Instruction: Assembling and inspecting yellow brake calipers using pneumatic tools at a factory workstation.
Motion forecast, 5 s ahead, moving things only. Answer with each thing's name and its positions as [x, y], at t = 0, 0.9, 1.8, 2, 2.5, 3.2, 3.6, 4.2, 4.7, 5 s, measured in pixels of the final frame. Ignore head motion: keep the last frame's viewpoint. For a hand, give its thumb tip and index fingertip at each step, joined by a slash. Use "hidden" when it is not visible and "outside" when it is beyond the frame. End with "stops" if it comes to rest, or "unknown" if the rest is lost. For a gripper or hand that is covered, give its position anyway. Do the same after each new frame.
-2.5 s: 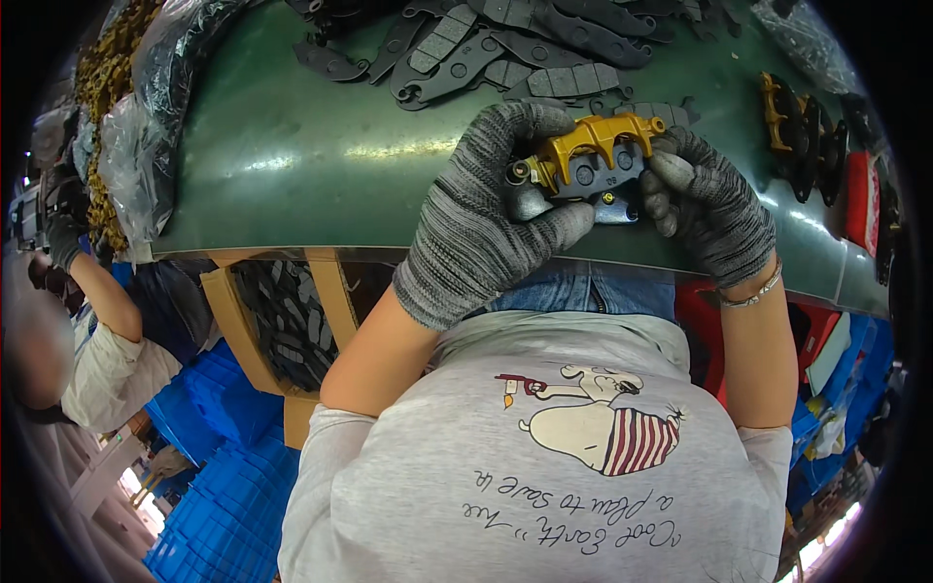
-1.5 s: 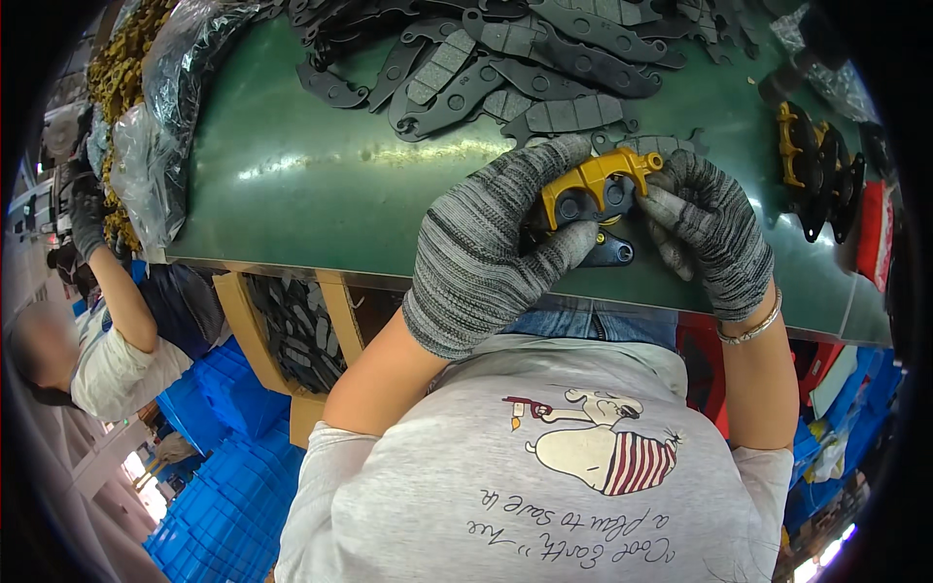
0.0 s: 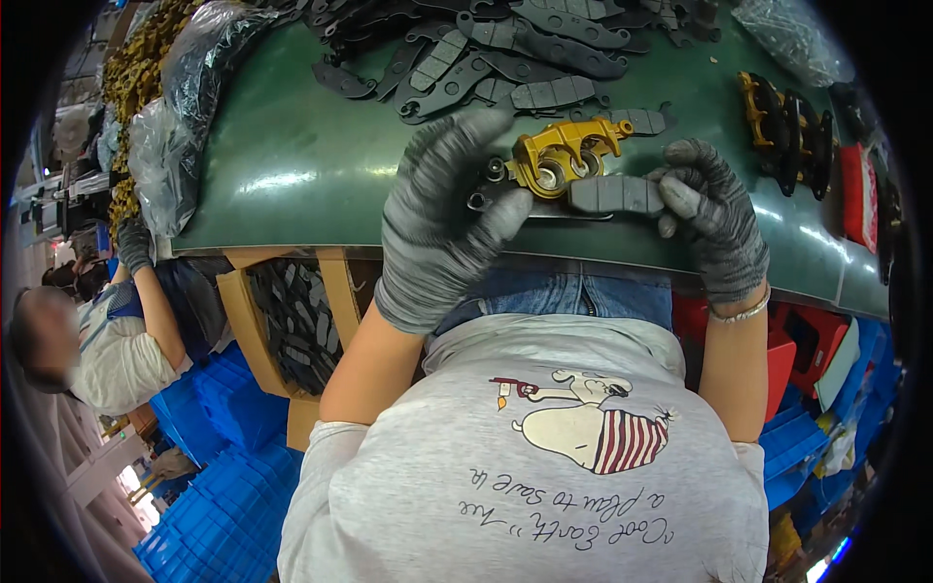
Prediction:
yellow brake caliper: [561, 154] [573, 145] [573, 157] [584, 154] [578, 151] [575, 148] stops
short gray brake pad: [617, 195] [584, 174] [581, 181] [578, 185] [574, 175] [578, 173] [577, 174] [574, 177] [577, 170] [581, 171]
long gray brake pad: [637, 121] [637, 121] [637, 121] [637, 121] [637, 121] [697, 191] [626, 194] [620, 216] [580, 198] [573, 200]
left hand: [546, 212]/[520, 137] [566, 201]/[544, 133] [565, 200]/[549, 133] [580, 205]/[566, 126] [595, 195]/[574, 129] [603, 219]/[570, 106] [575, 240]/[574, 168] [523, 226]/[504, 158] [540, 224]/[522, 143] [533, 217]/[515, 146]
right hand: [667, 185]/[662, 155] [628, 167]/[620, 149] [623, 181]/[610, 140] [617, 187]/[604, 145] [617, 185]/[613, 131] [697, 191]/[690, 134] [669, 207]/[655, 152] [652, 247]/[652, 205] [620, 226]/[622, 213] [622, 234]/[614, 203]

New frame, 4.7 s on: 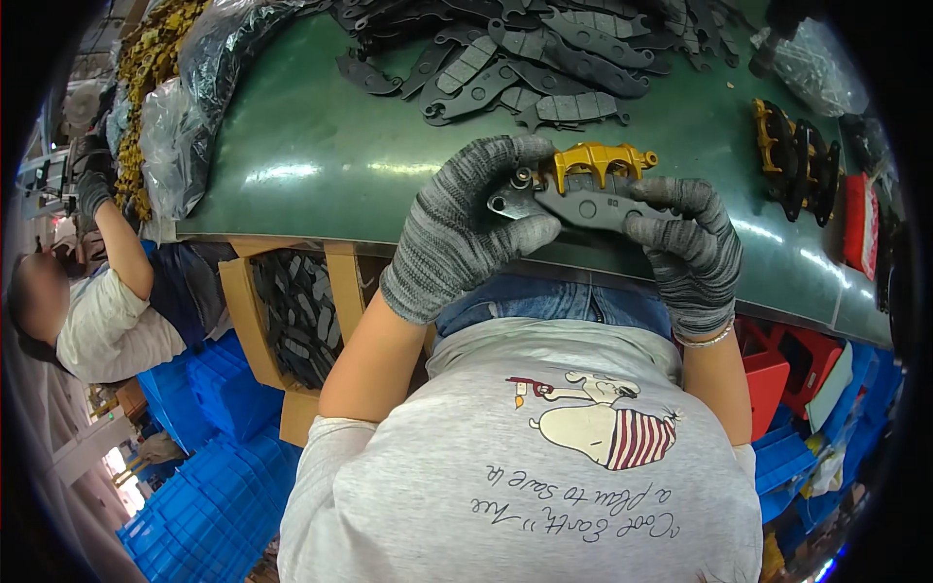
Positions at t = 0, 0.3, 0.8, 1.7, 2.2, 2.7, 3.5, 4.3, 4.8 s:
yellow brake caliper: [590, 163] [589, 161] [586, 160] [614, 169] [616, 173] [579, 159] [593, 229] [602, 250] [580, 237]
short gray brake pad: [595, 182] [598, 184] [591, 178] hidden hidden [589, 128] [594, 197] [598, 213] hidden
long gray brake pad: [593, 210] [587, 211] [571, 199] [599, 196] [604, 197] [551, 127] [556, 188] [566, 205] hidden
silver metal pin: hidden hidden hidden hidden hidden hidden [656, 217] [660, 231] [626, 210]
left hand: [555, 232]/[542, 152] [548, 225]/[534, 155] [554, 223]/[535, 137] [609, 212]/[598, 142] [610, 209]/[600, 146] [582, 169]/[572, 94] [576, 245]/[574, 133] [579, 250]/[587, 164] [569, 204]/[569, 173]
right hand: [630, 239]/[634, 227] [631, 248]/[626, 217] [620, 233]/[619, 203] unknown

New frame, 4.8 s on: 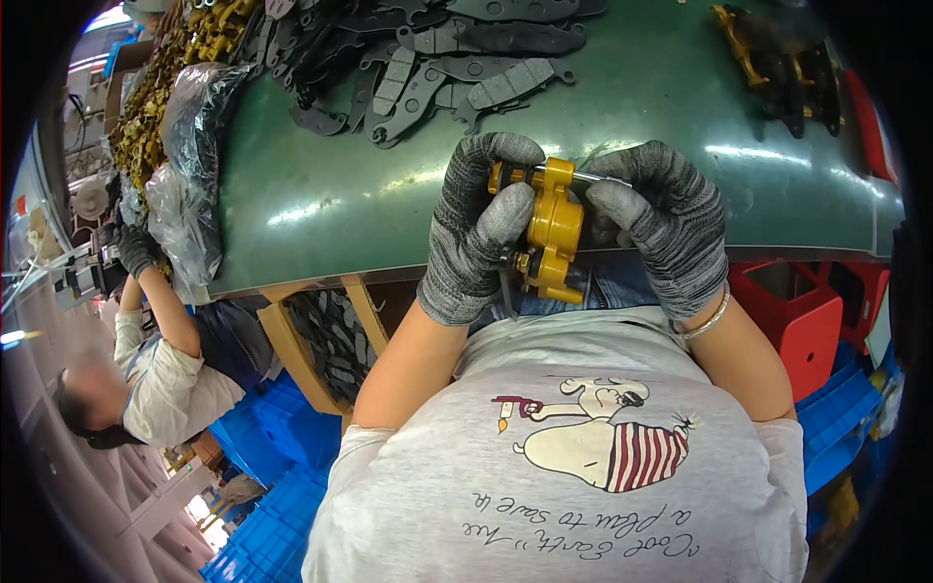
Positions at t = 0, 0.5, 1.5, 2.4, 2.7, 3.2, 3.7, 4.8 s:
yellow brake caliper: [548, 223] [555, 215] [552, 220] [563, 232] [561, 231] [557, 229] [551, 229] [559, 259]
silver metal pin: [595, 178] [593, 172] [575, 174] [573, 200] [558, 189] [549, 178] [569, 185] [575, 221]
left hand: [524, 192]/[523, 156] [533, 197]/[537, 151] [528, 184]/[544, 152] [544, 216]/[559, 182] unknown
right hand: [592, 193]/[599, 180] [609, 192]/[609, 177] [601, 204]/[606, 178] [597, 230]/[619, 217] [595, 197]/[601, 231] [587, 205]/[600, 217] [591, 204]/[617, 191] [626, 258]/[643, 232]

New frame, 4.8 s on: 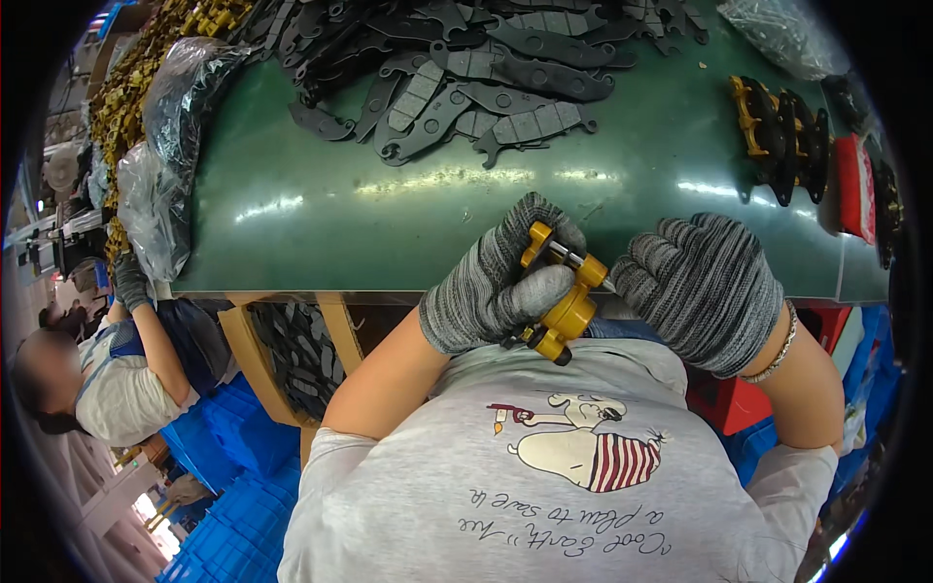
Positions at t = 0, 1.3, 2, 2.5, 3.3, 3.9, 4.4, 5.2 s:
yellow brake caliper: [564, 299] [478, 222] [485, 217] [494, 221] [494, 220] [514, 219] [493, 227] [528, 206]
silver metal pin: [580, 264] [489, 135] [493, 132] [501, 134] [497, 134] [518, 130] [498, 140] [549, 117]
pneumatic screwdriver: hidden hidden outside [442, 9] [488, 32] [397, 54] outside hidden
left hand: [563, 280]/[566, 239] [441, 144]/[506, 156] [459, 144]/[511, 151] [461, 136]/[510, 148] [452, 147]/[513, 148] [476, 141]/[530, 154] [442, 145]/[521, 161] [449, 120]/[544, 133]

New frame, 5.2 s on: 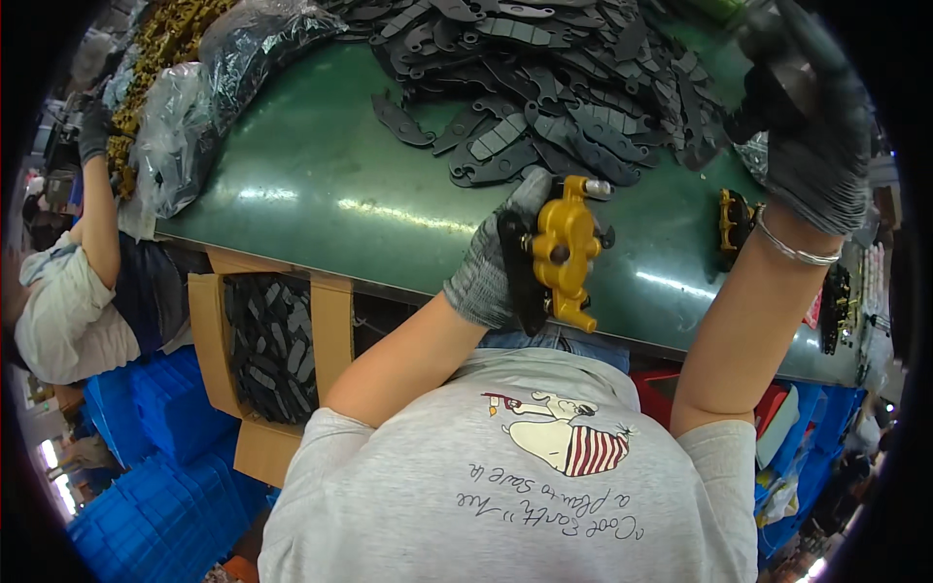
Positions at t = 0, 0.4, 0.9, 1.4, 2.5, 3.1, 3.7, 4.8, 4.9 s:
yellow brake caliper: [563, 248] [584, 256] [619, 316] [608, 331] [590, 336] [587, 349] [600, 342] [586, 336] [584, 337]
short gray brake pad: hidden [593, 250] [613, 294] [601, 317] hidden hidden hidden hidden hidden
long gray brake pad: hidden [569, 248] [594, 274] [576, 303] hidden hidden hidden hidden hidden
silver metal pin: [596, 188] [631, 245] [626, 281] [594, 313] [611, 336] [603, 353] [612, 332] [582, 332] [580, 334]
pneumatic screwdriver: [780, 80] [762, 73] hidden hidden hidden hidden hidden hidden hidden
left hand: [526, 167]/[586, 198] [596, 328]/[569, 186] [591, 323]/[614, 237] [586, 354]/[609, 274] [586, 388]/[609, 304] [571, 409]/[615, 325] [598, 371]/[604, 288] [585, 326]/[588, 285] [581, 332]/[585, 292]
right hand: [802, 85]/[791, 59] [703, 210]/[741, 179] [625, 315]/[644, 270] [600, 347]/[609, 288] [644, 376]/[624, 361] [620, 386]/[607, 364] [631, 372]/[615, 369] [586, 396]/[607, 349] [579, 409]/[602, 358]

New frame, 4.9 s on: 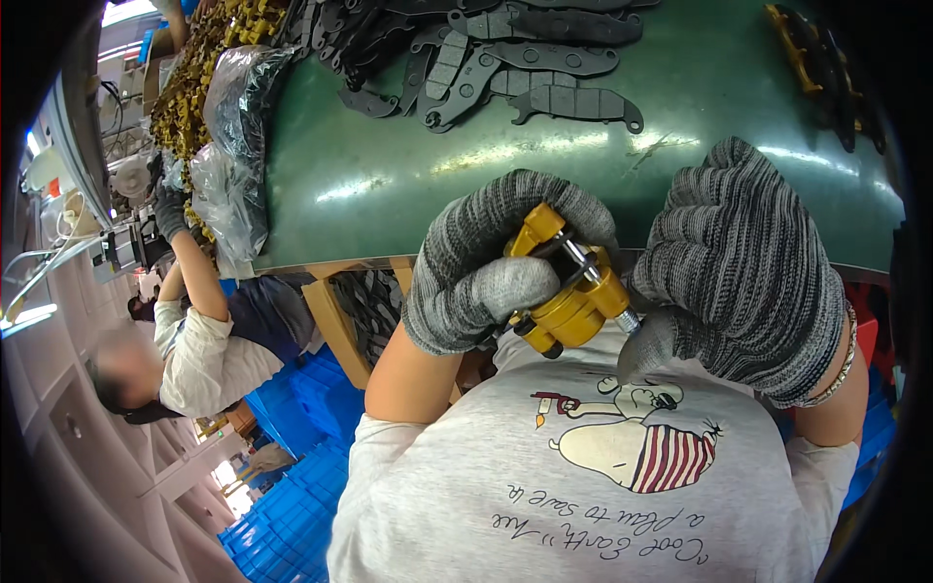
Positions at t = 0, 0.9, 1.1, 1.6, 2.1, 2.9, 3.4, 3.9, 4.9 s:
yellow brake caliper: [571, 289] [576, 287] [601, 288] [598, 274] [594, 267] [604, 222] [578, 218] [593, 227] [602, 278]
long gray brake pad: hidden hidden [574, 288] [558, 252] [556, 254] [584, 225] [556, 224] [568, 223] [576, 273]
silver metal pin: [595, 275] [596, 278] [620, 267] [600, 241] [609, 240] [627, 204] [629, 193] [631, 199] [619, 262]
left hand: [538, 290]/[584, 214] [568, 320]/[576, 221] [603, 328]/[591, 232] [590, 307]/[580, 188] [613, 337]/[577, 183] [632, 268]/[603, 168] [644, 256]/[594, 132] [621, 258]/[611, 161] [632, 336]/[619, 183]
right hand: [629, 372]/[655, 300] [623, 333]/[631, 287] [641, 280]/[655, 240] [644, 293]/[646, 261] [653, 281]/[657, 220] [659, 222]/[665, 253] [659, 233]/[675, 196] [659, 258]/[687, 241] [632, 333]/[647, 319]

